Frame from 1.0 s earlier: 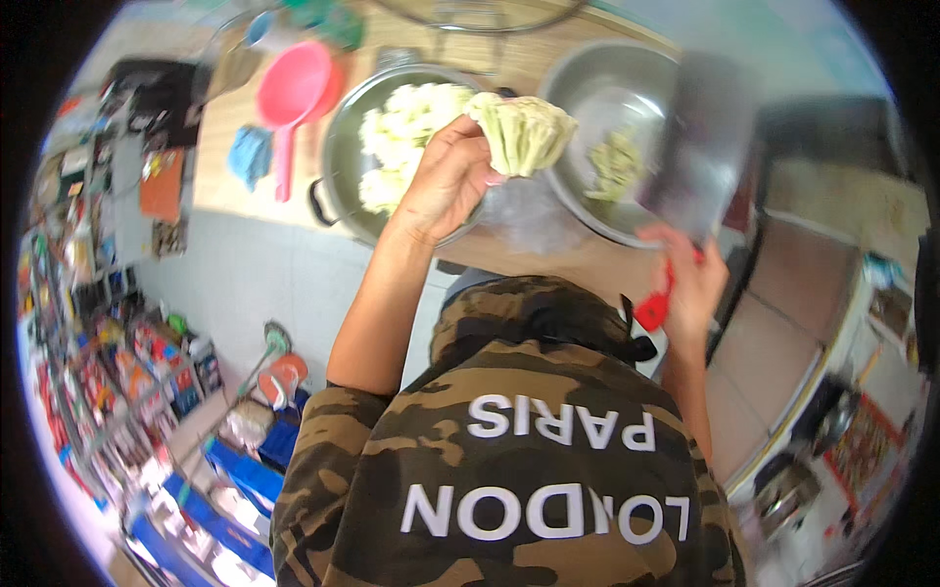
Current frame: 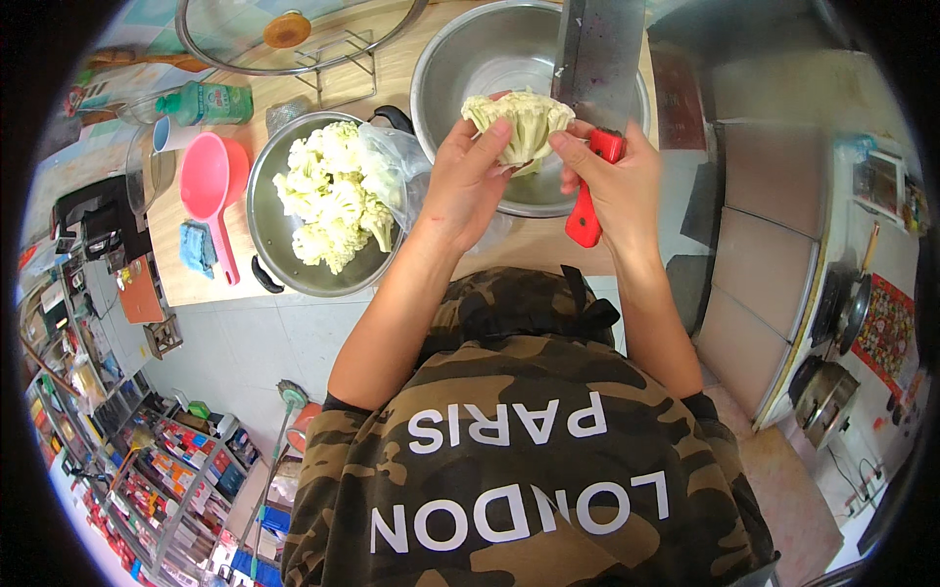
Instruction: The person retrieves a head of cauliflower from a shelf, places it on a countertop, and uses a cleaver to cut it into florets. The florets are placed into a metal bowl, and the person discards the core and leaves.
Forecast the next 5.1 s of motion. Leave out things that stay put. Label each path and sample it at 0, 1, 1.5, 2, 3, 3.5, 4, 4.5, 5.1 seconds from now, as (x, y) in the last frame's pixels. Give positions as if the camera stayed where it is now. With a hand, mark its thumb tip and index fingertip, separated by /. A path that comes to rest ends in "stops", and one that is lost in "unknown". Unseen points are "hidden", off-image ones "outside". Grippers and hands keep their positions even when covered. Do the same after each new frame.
cleaver with red handle: (596, 95) (594, 102) (606, 107) (616, 104) (641, 225) (581, 208) stops
large cauliflower floret: (519, 125) (557, 140) (559, 153) (578, 155) (540, 134) (552, 146) (562, 155) (570, 134) (574, 137)
left hand: (509, 122)/(511, 97) (547, 146)/(538, 120) (500, 98)/(514, 99) (555, 140)/(558, 126) (517, 143)/(536, 125) (535, 157)/(538, 119) (550, 173)/(546, 153) (515, 99)/(504, 82) (569, 158)/(569, 112)
right hand: (558, 136)/(574, 118) (566, 160)/(583, 134) (558, 181)/(592, 131) (574, 192)/(607, 133) (608, 253)/(631, 236) (560, 218)/(562, 209) (574, 159)/(561, 128) (576, 150)/(577, 100) (573, 152)/(588, 98)

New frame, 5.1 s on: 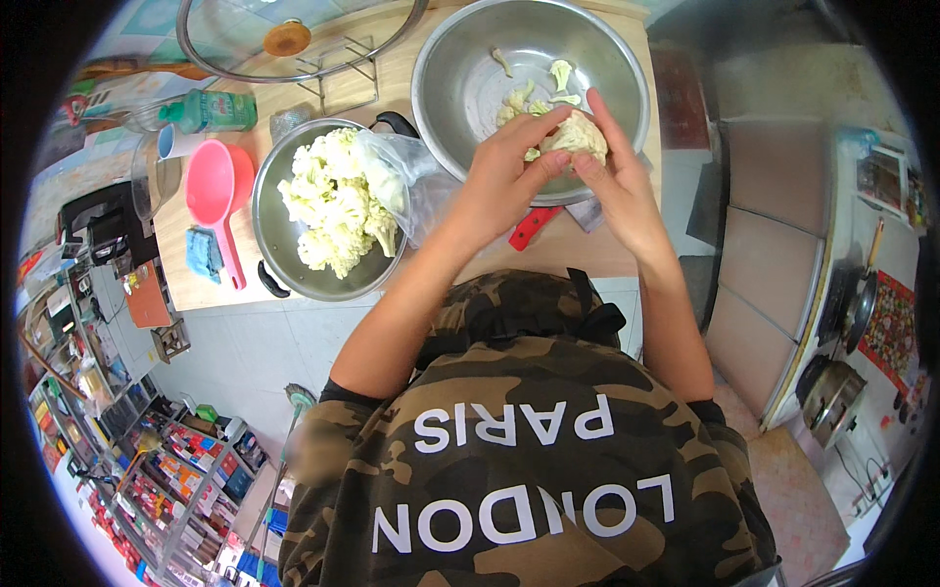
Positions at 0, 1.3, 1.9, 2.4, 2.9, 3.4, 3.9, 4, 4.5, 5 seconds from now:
cleaver with red handle: (580, 213) (580, 213) (580, 213) (580, 213) (580, 213) (580, 213) (580, 213) (580, 213) (590, 197) (618, 213)
large cauliflower floret: (574, 139) (538, 124) (523, 108) (548, 120) (547, 110) (541, 103) (390, 98) (387, 109) (428, 129) (481, 128)
left hand: (569, 160)/(568, 114) (530, 108)/(549, 112) (504, 84)/(533, 88) (544, 107)/(547, 89) (554, 124)/(535, 88) (526, 107)/(522, 88) (380, 112)/(388, 104) (376, 121)/(384, 112) (422, 138)/(425, 111) (478, 143)/(474, 88)
right hand: (572, 154)/(587, 100) (545, 138)/(559, 123) (549, 124)/(560, 85) (561, 120)/(560, 100) (599, 104)/(570, 108) (581, 138)/(573, 123) (512, 242)/(501, 227) (505, 239)/(495, 222) (560, 209)/(589, 194) (592, 233)/(632, 217)

